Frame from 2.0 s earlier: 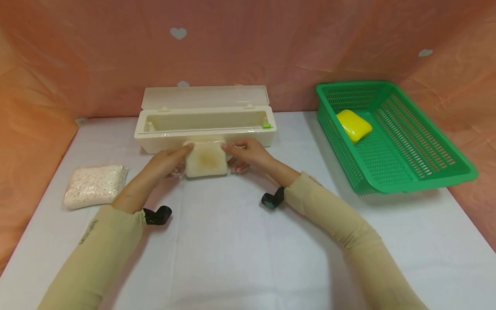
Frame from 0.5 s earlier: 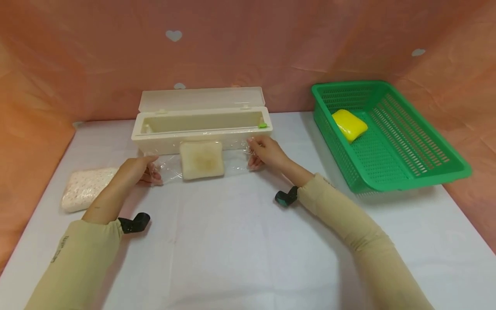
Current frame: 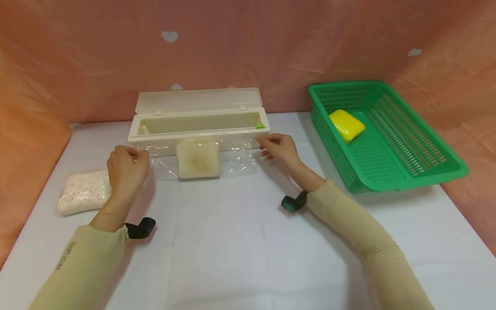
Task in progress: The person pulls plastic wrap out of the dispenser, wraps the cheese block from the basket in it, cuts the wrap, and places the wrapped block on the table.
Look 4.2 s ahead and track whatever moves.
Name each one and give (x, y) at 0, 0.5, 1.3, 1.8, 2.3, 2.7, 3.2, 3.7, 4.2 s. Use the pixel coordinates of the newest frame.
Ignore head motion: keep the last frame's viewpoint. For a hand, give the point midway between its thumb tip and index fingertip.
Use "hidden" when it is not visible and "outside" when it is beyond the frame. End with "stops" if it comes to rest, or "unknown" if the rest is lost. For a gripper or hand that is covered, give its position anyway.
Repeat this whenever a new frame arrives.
left hand: (135, 153) (142, 137) (191, 124) (211, 118) (242, 121) (251, 123) (256, 126) (254, 126) (246, 127)
right hand: (254, 142) (246, 143) (256, 130) (251, 129) (250, 132) (250, 131) (252, 126) stops

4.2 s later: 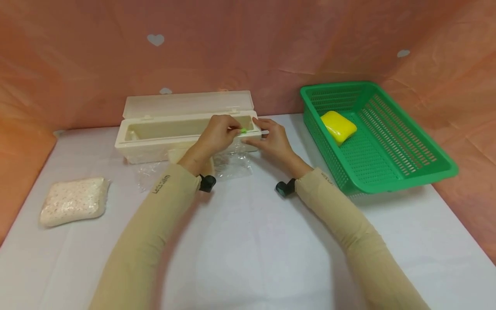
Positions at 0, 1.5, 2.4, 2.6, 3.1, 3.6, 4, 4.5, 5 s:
green slide cutter: (243, 130) (183, 135) (149, 138) (143, 138) (130, 139) (120, 139) stops
left hand: (237, 130) (178, 134) (144, 137) (138, 137) (120, 139) (109, 140) (134, 160) (180, 184) (182, 179)
right hand: (245, 129) (246, 128) (246, 128) (247, 128) (246, 129) (249, 130) (251, 128) (210, 141) (203, 150)

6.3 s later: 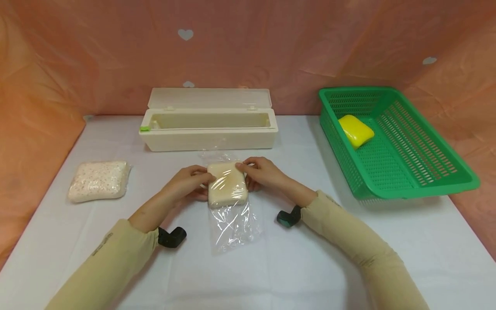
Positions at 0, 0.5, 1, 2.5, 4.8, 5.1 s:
clear plastic wrap sheet: (230, 198) (229, 198) (229, 197) (230, 201) (226, 186) (227, 186)
left hand: (208, 177) (210, 165) (209, 165) (212, 172) unknown
right hand: (234, 169) (230, 160) (232, 155) (237, 164) (239, 198) (239, 189)

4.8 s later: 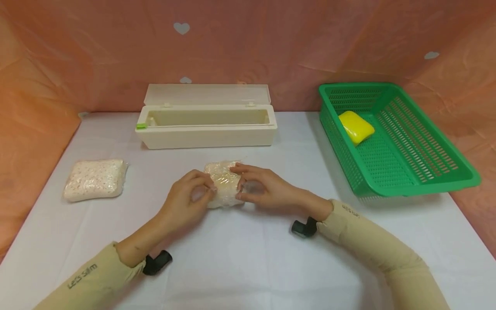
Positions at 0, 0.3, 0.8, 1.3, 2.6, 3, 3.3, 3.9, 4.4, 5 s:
white speckled cheese block: (224, 184) (226, 184) (225, 185) (227, 184) (225, 185) (223, 182) (210, 176) (191, 174) (173, 174) (155, 173)
clear plastic wrap sheet: (224, 184) (226, 184) (225, 185) (227, 184) (225, 185) (223, 182) (210, 176) (191, 174) (173, 174) (155, 173)
right hand: (237, 196) (237, 188) (234, 178) (232, 174) (236, 167) (230, 167) (220, 158) (208, 160) (191, 163) (174, 167)

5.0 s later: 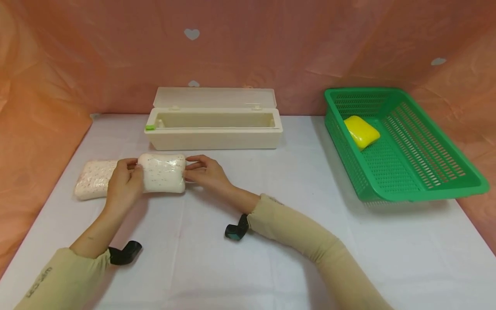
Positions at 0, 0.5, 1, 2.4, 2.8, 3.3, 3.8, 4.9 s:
left hand: (133, 161) (139, 166) (144, 161) (179, 125) (178, 124) (180, 127) (180, 126) (177, 123)
right hand: (181, 168) (179, 172) (189, 170) (257, 126) (255, 123) (254, 125) (253, 127) (257, 117)

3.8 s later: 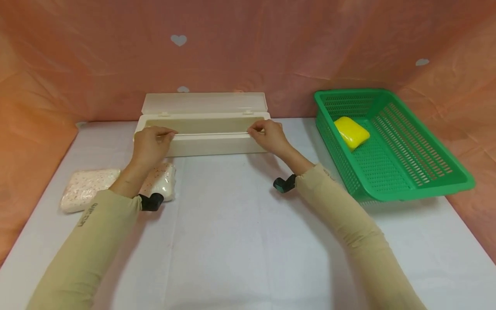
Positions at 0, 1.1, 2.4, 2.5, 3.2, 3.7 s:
clear plastic wrap sheet: (211, 133) (210, 127) (203, 120) (203, 119) (203, 111) (201, 103)
left hand: (170, 132) (167, 128) (144, 113) (144, 112) (141, 97) (130, 85)
right hand: (245, 131) (249, 121) (251, 103) (252, 103) (258, 93) (262, 80)

